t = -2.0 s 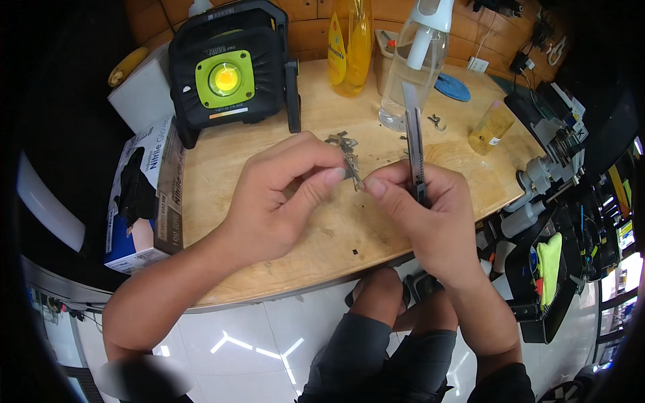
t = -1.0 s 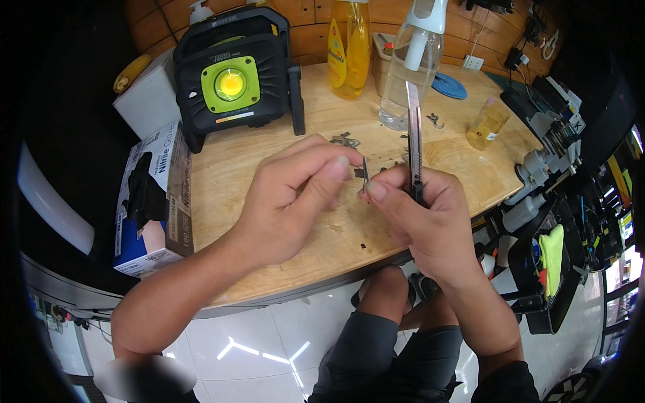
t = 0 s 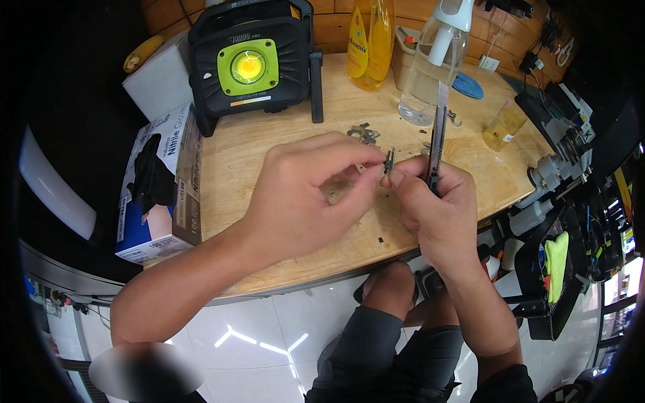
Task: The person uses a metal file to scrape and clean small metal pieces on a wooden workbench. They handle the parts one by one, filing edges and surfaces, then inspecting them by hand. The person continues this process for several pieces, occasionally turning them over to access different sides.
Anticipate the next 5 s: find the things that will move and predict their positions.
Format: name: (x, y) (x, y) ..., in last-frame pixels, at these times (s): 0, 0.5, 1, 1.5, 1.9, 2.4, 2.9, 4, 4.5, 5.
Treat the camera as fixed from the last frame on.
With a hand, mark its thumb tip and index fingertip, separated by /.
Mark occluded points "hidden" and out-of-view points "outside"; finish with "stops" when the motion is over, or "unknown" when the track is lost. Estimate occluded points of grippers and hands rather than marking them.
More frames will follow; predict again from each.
metal snap-off utility knife: (437, 144) (418, 140) (405, 166) (409, 160) (442, 166) (423, 179) (421, 177) stops
small metal letter T: (389, 163) (385, 172) (388, 182) (381, 184) (374, 183) stops
left hand: (365, 171)/(376, 158) (367, 178)/(372, 164) (367, 179)/(372, 168) (363, 183)/(365, 179) (356, 188)/(362, 179) (349, 187)/(356, 179) stops
right hand: (392, 176)/(385, 185) (392, 183)/(390, 191) (405, 192)/(402, 193) (410, 177)/(406, 168) (452, 185)/(445, 165) (455, 187)/(444, 173) (453, 184)/(443, 173) (448, 185)/(437, 174) stops

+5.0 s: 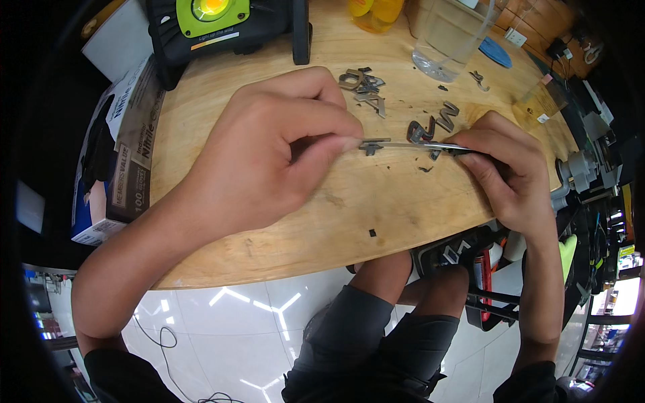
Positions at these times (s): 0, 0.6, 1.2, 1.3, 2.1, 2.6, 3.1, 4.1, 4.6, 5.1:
metal snap-off utility knife: (431, 146) (424, 153) (436, 160) (465, 153) (436, 145) (436, 146) (442, 146) (439, 152) stops
right hand: (468, 158)/(458, 141) (458, 164)/(448, 148) (479, 169)/(467, 150) (485, 166)/(473, 148) (473, 155)/(463, 140) (471, 158)/(463, 142) (480, 163)/(475, 145) (472, 165)/(465, 149) stops

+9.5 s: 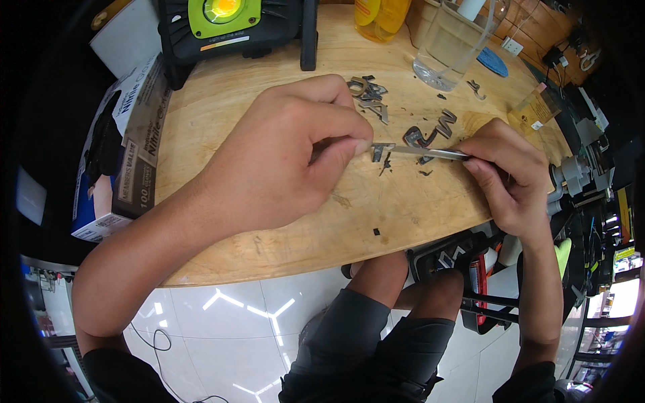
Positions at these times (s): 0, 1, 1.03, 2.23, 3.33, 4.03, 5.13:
right hand: (468, 163)/(462, 148) (455, 159)/(449, 147) (454, 159)/(448, 146) (452, 160)/(444, 146) (458, 164)/(453, 152) (460, 159)/(454, 147) (455, 164)/(449, 152)

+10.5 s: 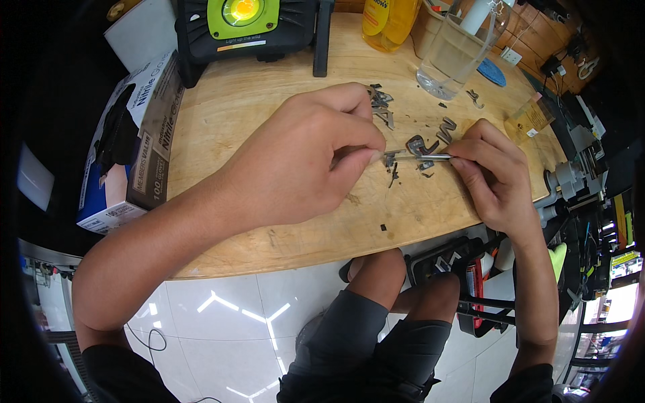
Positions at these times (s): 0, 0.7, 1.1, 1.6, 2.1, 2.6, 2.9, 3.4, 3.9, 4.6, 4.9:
metal snap-off utility knife: (429, 157) (431, 157) (429, 158) (431, 164) (431, 157) (430, 155) (431, 156) (440, 156) (466, 126) (346, 186) (274, 223)
small metal letter T: (390, 156) (390, 156) (391, 157) (391, 158) (391, 155) (388, 155) (389, 154) (390, 157) (391, 154) (356, 49) (366, 84)
left hand: (366, 155)/(374, 148) (366, 156)/(375, 150) (368, 155)/(377, 148) (369, 156)/(376, 150) (363, 159)/(374, 148) (361, 155)/(371, 147) (363, 153)/(371, 147) (371, 150)/(369, 146) (371, 146)/(365, 146) (313, 49)/(317, 45) (332, 84)/(335, 79)
right hand: (458, 161)/(453, 152) (460, 161)/(455, 152) (457, 163)/(453, 153) (459, 165)/(451, 156) (459, 162)/(451, 153) (459, 160)/(453, 148) (459, 161)/(452, 151) (465, 160)/(459, 149) (483, 147)/(470, 126) (323, 166)/(315, 148) (390, 122)/(397, 71)

